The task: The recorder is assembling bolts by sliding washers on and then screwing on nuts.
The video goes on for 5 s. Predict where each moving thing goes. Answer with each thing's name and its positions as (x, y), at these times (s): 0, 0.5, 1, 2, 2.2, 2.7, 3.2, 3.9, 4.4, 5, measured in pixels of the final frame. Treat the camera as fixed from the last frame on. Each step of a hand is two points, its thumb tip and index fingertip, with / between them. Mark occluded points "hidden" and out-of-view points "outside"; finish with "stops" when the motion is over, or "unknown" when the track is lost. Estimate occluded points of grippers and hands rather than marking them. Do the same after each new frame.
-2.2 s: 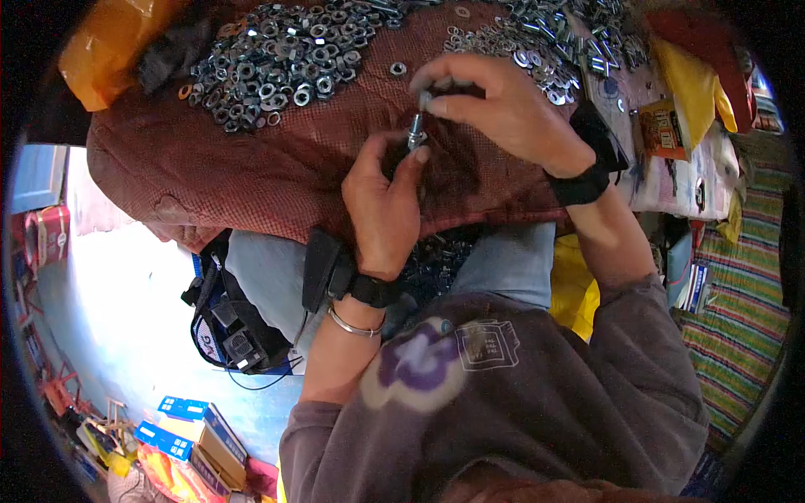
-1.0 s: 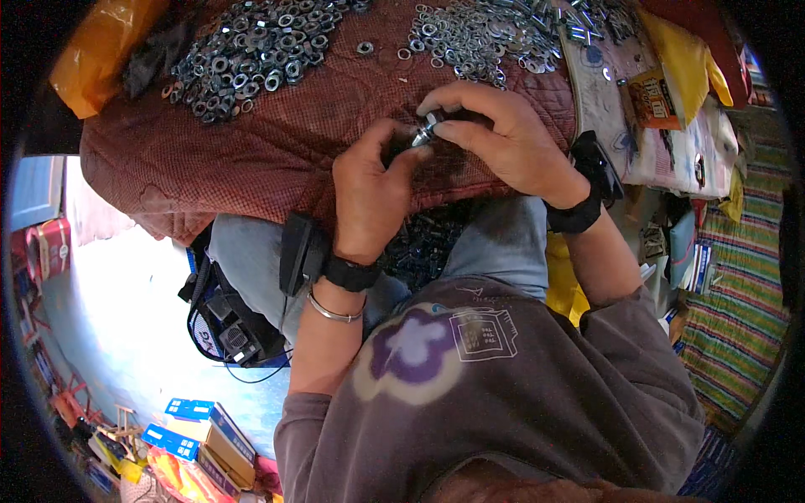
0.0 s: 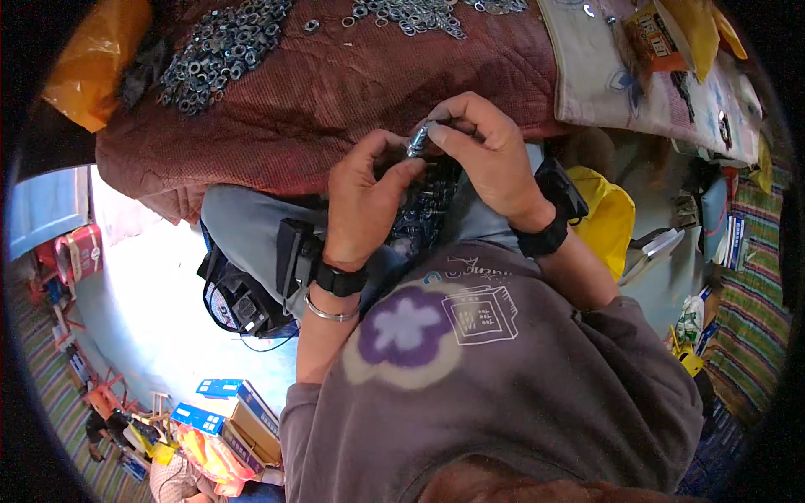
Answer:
steel bolt with sleeve and washers: (418, 142) (431, 157) (433, 166) (387, 148) (406, 151) (381, 182) hidden hidden hidden hidden
steel hex nut: (428, 127) (438, 145) (443, 155) (387, 139) (409, 140) (383, 173) hidden hidden hidden hidden
left hand: (415, 161)/(412, 153) (427, 177)/(421, 167) (431, 183)/(424, 172) (392, 164)/(389, 161) (409, 168)/(403, 163) (376, 193)/(366, 181) (374, 169)/(372, 151) (351, 78)/(352, 54) (313, 61)/(315, 33) (353, 22)/(350, 6)
right hand: (434, 134)/(431, 123) (448, 146)/(441, 136) (451, 162)/(440, 147) (472, 204)/(447, 148) (448, 134)/(418, 101) (495, 134)/(473, 124) (486, 94)/(483, 79) (436, 45)/(424, 29) (410, 33)/(391, 16) outside

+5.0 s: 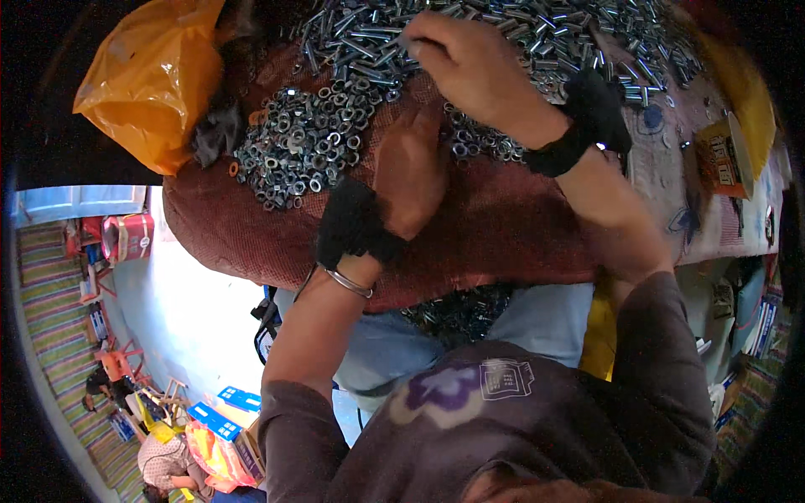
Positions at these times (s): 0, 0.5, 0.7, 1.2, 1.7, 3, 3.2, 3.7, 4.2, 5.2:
long steel bolt: hidden (382, 84) hidden hidden hidden hidden hidden (423, 100) (449, 122) (451, 124)
left hand: (439, 138)/(437, 120) (402, 125)/(402, 100) (370, 108)/(373, 85) (378, 109)/(376, 86) (387, 116)/(386, 93) (366, 96)/(382, 90) (370, 82)/(385, 83) (431, 118)/(432, 113) (449, 133)/(452, 129) (453, 138)/(454, 138)
right hand: (418, 46)/(415, 44) (412, 89)/(389, 70) (418, 69)/(410, 54) (390, 109)/(393, 97) (396, 100)/(394, 89) (395, 110)/(390, 93) (401, 112)/(390, 89) (554, 73)/(552, 54) (523, 79)/(526, 64) (482, 83)/(478, 68)

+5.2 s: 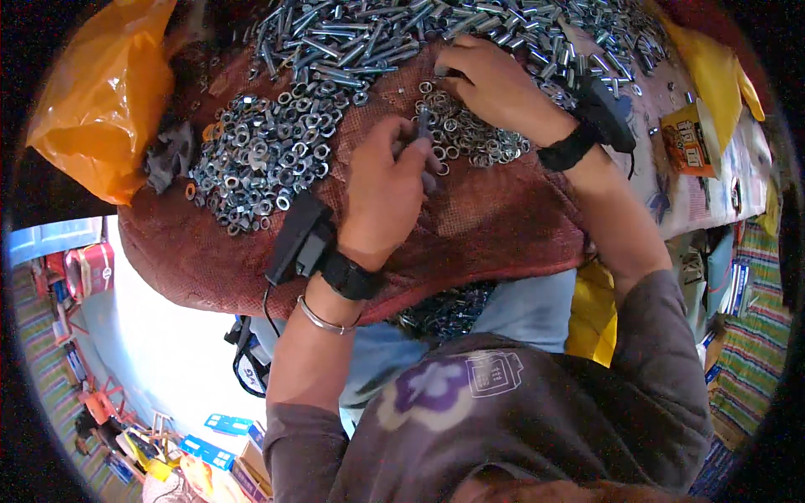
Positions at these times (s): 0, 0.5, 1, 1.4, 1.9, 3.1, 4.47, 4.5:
long steel bolt: (423, 126) (393, 114) (375, 167) (403, 230) (399, 229) (385, 202) stops
left hand: (426, 141)/(426, 141) (398, 131)/(398, 126) (384, 185)/(389, 182) (410, 245)/(412, 241) (404, 247)/(404, 238) (400, 217)/(399, 212) stops
right hand: (449, 80)/(445, 64) (460, 90)/(448, 64) (505, 151)/(502, 126) (498, 150)/(496, 125) (502, 153)/(496, 131) (460, 187)/(450, 163) (435, 199)/(415, 167) (435, 199)/(414, 167)

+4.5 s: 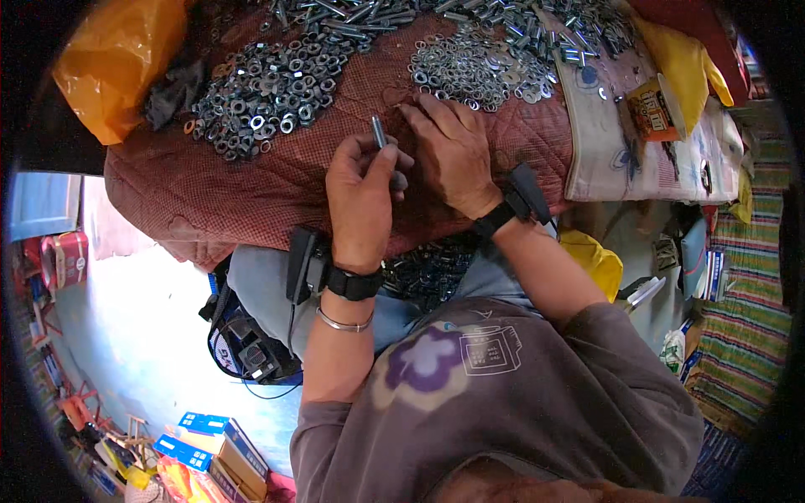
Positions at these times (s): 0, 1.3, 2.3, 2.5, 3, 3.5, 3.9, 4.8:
long steel bolt: (380, 133) (397, 143) (416, 151) (413, 148) (412, 144) (391, 137) (386, 135) (428, 153)
steel hex nut: hidden hidden hidden hidden hidden hidden (375, 51) (447, 140)
left hand: (392, 145)/(391, 145) (402, 154)/(412, 154) (418, 165)/(424, 166) (417, 162)/(423, 161) (417, 163)/(420, 157) (397, 152)/(401, 149) (395, 152)/(397, 144) (429, 170)/(437, 167)
right hand: (425, 143)/(408, 109) (434, 184)/(434, 186) (510, 92)/(508, 74) (508, 99)/(508, 84) (518, 96)/(521, 88) (389, 59)/(391, 50) (368, 57)/(381, 48) (461, 139)/(443, 135)

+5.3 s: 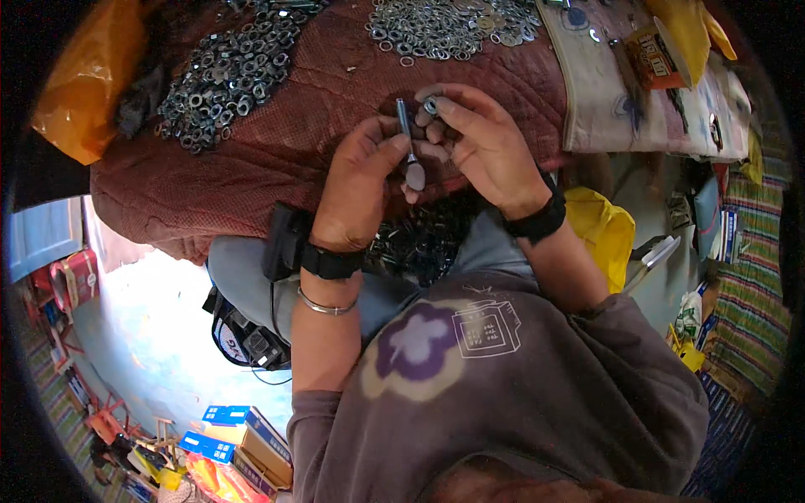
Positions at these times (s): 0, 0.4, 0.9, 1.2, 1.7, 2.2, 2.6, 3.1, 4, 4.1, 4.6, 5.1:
long steel bolt: (405, 124) (407, 125) (412, 127) (413, 128) (411, 128) (410, 129) (407, 121) (397, 115) (398, 105) (400, 104) (397, 116) (441, 136)
steel hex nut: (430, 107) (434, 108) (437, 109) (434, 110) (436, 109) (456, 48) (465, 54) hidden hidden hidden hidden hidden
left hand: (405, 135)/(416, 127) (407, 137)/(419, 127) (413, 141)/(423, 129) (413, 142)/(422, 130) (413, 143)/(420, 138) (411, 144)/(418, 139) (407, 138)/(417, 128) (400, 131)/(408, 121) (401, 120)/(408, 121) (402, 119)/(407, 121) (401, 133)/(405, 128) (399, 161)/(400, 149)
right hand: (451, 101)/(429, 95) (453, 105)/(434, 96) (457, 107)/(438, 96) (454, 107)/(435, 99) (446, 110)/(432, 103) (460, 57)/(458, 36) (462, 63)/(463, 45) (461, 59)/(467, 42) (480, 55)/(488, 48) (474, 69)/(481, 63) (417, 144)/(416, 117) (448, 162)/(438, 159)

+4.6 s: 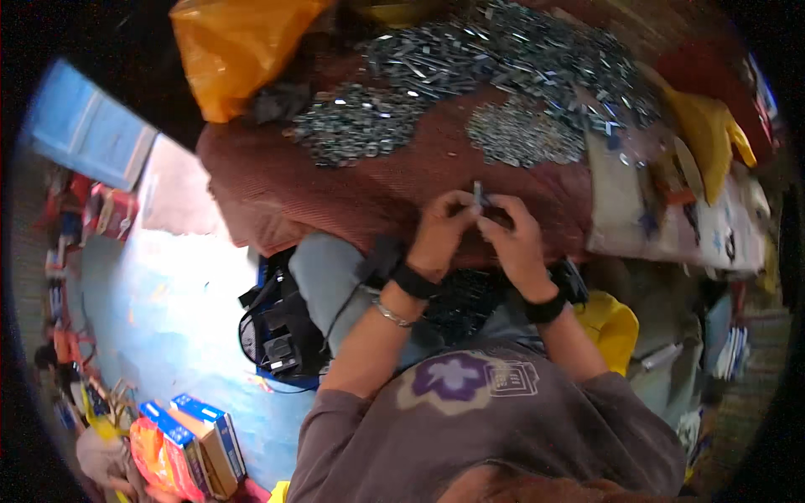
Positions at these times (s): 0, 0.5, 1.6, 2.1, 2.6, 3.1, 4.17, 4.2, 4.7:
long steel bolt: (478, 197) (504, 220) (519, 221) (515, 222) (519, 234) (510, 222) stops
left hand: (478, 210)/(481, 207) (475, 226)/(477, 219) (637, 449)/(669, 421) (670, 428)/(675, 428) (519, 232)/(525, 210) (377, 160)/(380, 139) (373, 153)/(359, 136) (374, 155)/(359, 135) (384, 154)/(376, 136)
right hand: (486, 221)/(490, 202) (504, 240)/(497, 236) (518, 240)/(511, 240) (513, 242)/(509, 238) (518, 243)/(510, 238) (509, 240)/(504, 239) stops

